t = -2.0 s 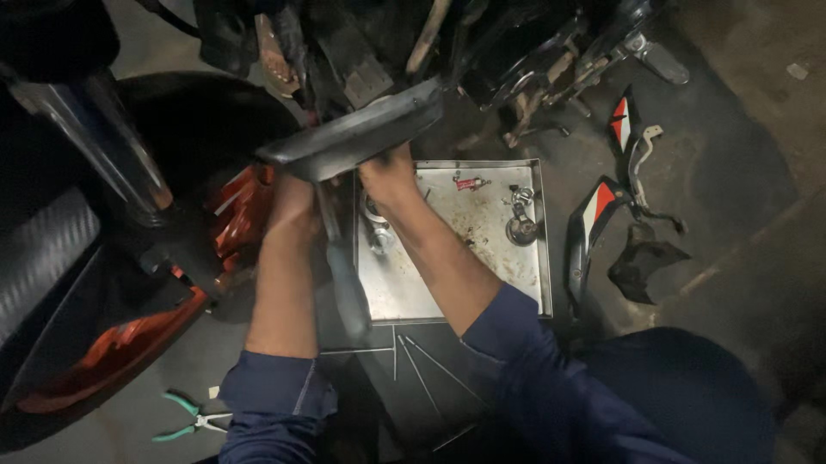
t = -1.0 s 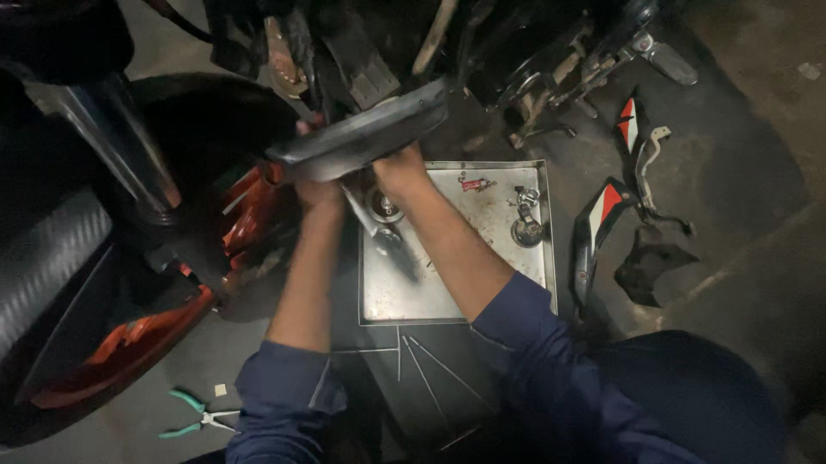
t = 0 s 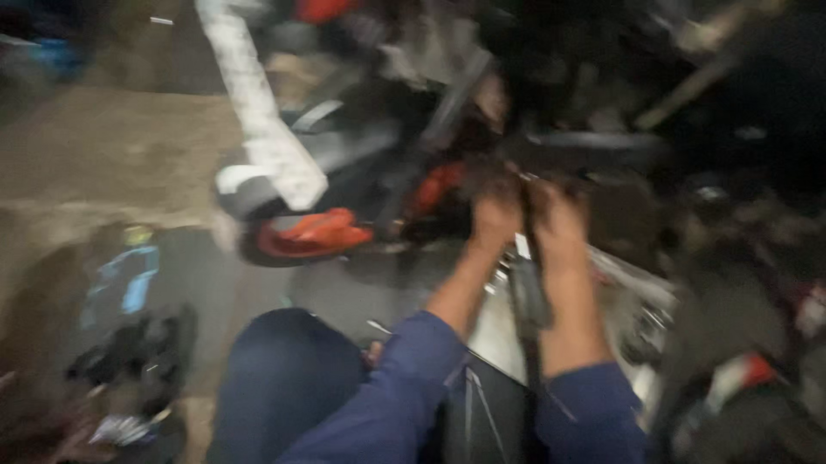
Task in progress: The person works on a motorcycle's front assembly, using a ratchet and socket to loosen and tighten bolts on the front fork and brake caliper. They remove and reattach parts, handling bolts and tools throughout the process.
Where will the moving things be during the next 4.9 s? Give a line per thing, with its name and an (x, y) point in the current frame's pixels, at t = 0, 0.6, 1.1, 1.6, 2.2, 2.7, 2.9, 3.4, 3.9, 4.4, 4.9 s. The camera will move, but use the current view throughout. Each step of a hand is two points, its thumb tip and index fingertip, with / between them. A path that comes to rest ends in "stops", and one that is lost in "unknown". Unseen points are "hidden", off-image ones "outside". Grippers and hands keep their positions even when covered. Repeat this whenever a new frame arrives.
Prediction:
grey-handled ratchet with socket extension: (524, 262) (494, 262) (489, 243) (518, 249) (503, 256) (491, 262) (519, 252) (521, 229) (521, 242) hidden hidden
left hand: (520, 176)/(513, 155) (514, 177)/(504, 150) (502, 138)/(531, 143) (514, 150)/(514, 130) (546, 163)/(525, 125) (502, 152)/(524, 172) (513, 145)/(523, 139) (514, 183)/(513, 148) (509, 171)/(518, 148) (502, 165)/(519, 146) (504, 163)/(514, 141)
right hand: (541, 174)/(552, 167) (535, 173)/(545, 161) (543, 170)/(554, 153) (537, 172)/(549, 151) (552, 182)/(565, 154) (558, 164)/(574, 146) (563, 159)/(591, 140) (554, 160)/(571, 146) (542, 154)/(569, 132) (554, 158)/(567, 146) (559, 160)/(566, 144)

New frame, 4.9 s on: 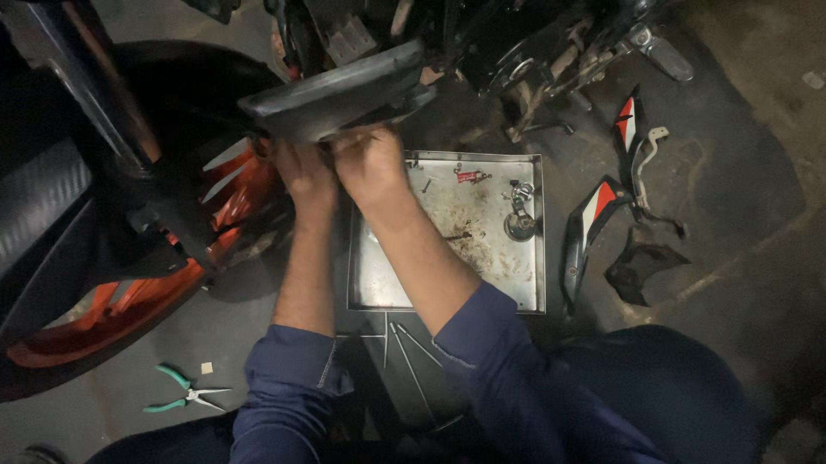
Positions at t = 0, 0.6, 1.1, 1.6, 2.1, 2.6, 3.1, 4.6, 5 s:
grey-handled ratchet with socket extension: hidden (342, 171) (339, 166) (355, 179) (347, 174) (362, 203) hidden (359, 202) (356, 200)
left hand: (295, 113)/(297, 80) (299, 95)/(296, 65) (289, 101)/(299, 71) (296, 125)/(299, 90) (316, 125)/(311, 87) (305, 100)/(310, 77) (317, 123)/(313, 76) (342, 89)/(326, 55) (305, 70)/(327, 68)
right hand: (347, 86)/(346, 63) (346, 81)/(358, 52) (330, 90)/(332, 64) (324, 115)/(319, 105) (327, 95)/(331, 70) (345, 86)/(335, 86) (309, 160)/(309, 131) (316, 169)/(324, 178) (329, 187)/(341, 182)

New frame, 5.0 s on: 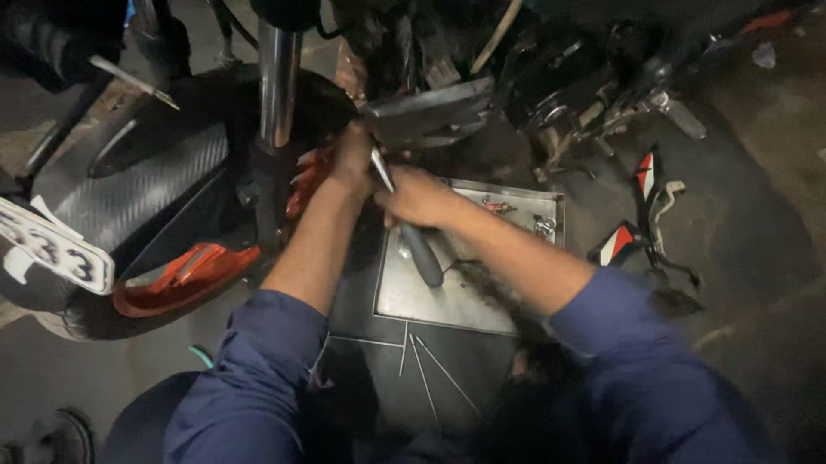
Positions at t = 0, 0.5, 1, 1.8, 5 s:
grey-handled ratchet with socket extension: (400, 217) (404, 197) (396, 220) (407, 210) (362, 177)
left hand: (373, 104)/(392, 104) (385, 112)/(386, 97) (360, 99)/(388, 102) (381, 120)/(385, 121) (342, 66)/(345, 83)
right hand: (380, 203)/(388, 200) (398, 214)/(407, 183) (382, 243)/(386, 230) (400, 235)/(409, 208) unknown

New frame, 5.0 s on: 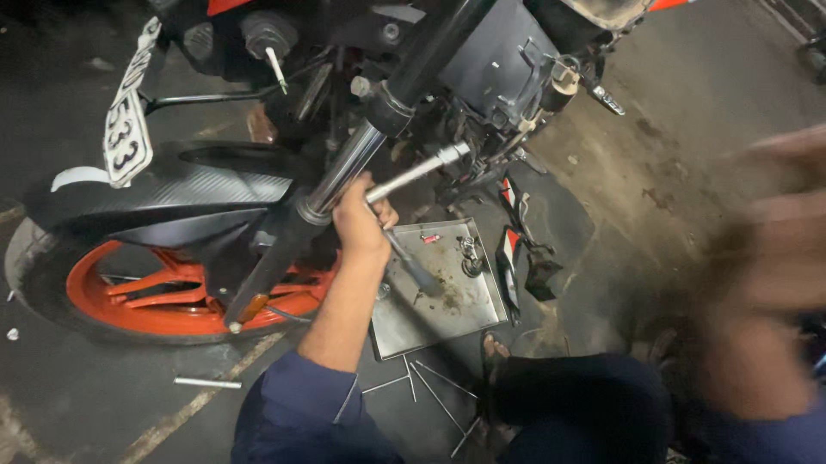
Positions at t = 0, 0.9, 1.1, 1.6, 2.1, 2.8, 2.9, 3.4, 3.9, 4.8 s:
grey-handled ratchet with socket extension: (398, 250) (417, 248) (417, 248) (416, 248) (420, 246) (407, 242) (416, 242) (404, 232) (411, 246) (405, 230)
left hand: (363, 173)/(367, 184) (356, 164)/(366, 170) (365, 161)/(373, 166) (355, 162)/(368, 173) (359, 164)/(369, 174) (356, 159)/(368, 169) (365, 164)/(376, 173) (365, 154)/(374, 157) (371, 151)/(377, 149) (340, 132)/(346, 112)
right hand: (684, 186)/(798, 151) (423, 284)/(425, 243) (423, 284)/(426, 244) (421, 283)/(425, 240) (427, 281)/(428, 240) (412, 278)/(417, 234) (428, 277)/(427, 236) (422, 280)/(415, 241) (417, 272)/(427, 258) (395, 251)/(414, 236)

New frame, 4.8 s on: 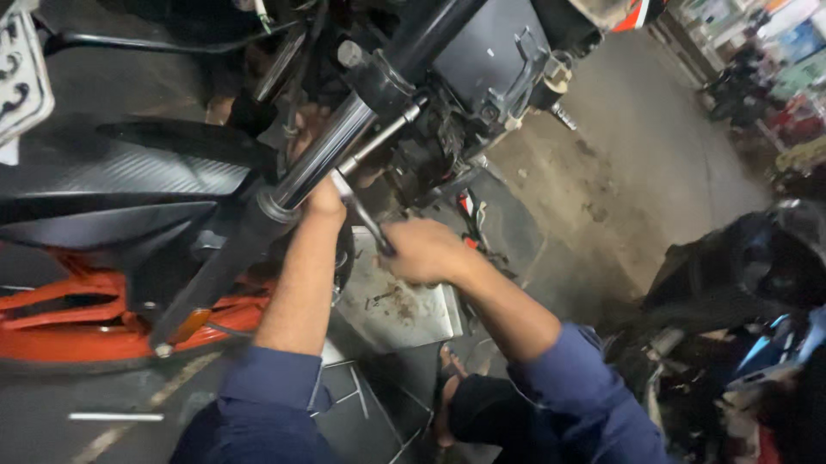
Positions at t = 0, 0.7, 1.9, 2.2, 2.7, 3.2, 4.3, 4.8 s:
grey-handled ratchet with socket extension: (379, 237) (393, 231) (386, 252) (380, 237) (386, 247) (376, 248) (364, 240) (357, 234)
left hand: (307, 126)/(314, 105) (294, 112)/(313, 107) (270, 112)/(290, 105) (308, 156)/(334, 156) (328, 151)/(345, 166) (327, 148)/(335, 152) (342, 161)/(331, 155) (343, 157)/(344, 176)
right hand: (371, 260)/(390, 244) (399, 249)/(402, 256) (392, 263)/(366, 247) (387, 243)/(354, 201) (361, 130)/(355, 142) (364, 120)/(351, 132) (369, 113)/(356, 127) (366, 109)/(344, 131)

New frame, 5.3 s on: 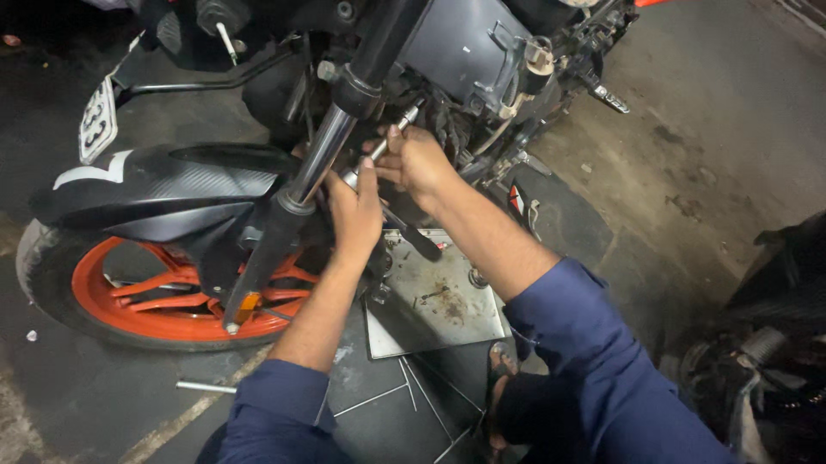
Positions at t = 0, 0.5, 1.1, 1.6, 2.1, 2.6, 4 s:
grey-handled ratchet with socket extension: (401, 227) (409, 237) (360, 222) (370, 238) (366, 227) (361, 240) (354, 240)
left hand: (365, 163)/(329, 149) (336, 167)/(368, 177) (317, 152)/(354, 162) (304, 146)/(339, 192) (325, 155)/(322, 164) (308, 146)/(319, 156) (303, 150)/(316, 158)
right hand: (390, 125)/(379, 131) (386, 126)/(376, 134) (369, 118)/(352, 125) (360, 125)/(351, 123) (352, 128)/(344, 124) (351, 125)/(341, 124) (354, 118)/(344, 123)

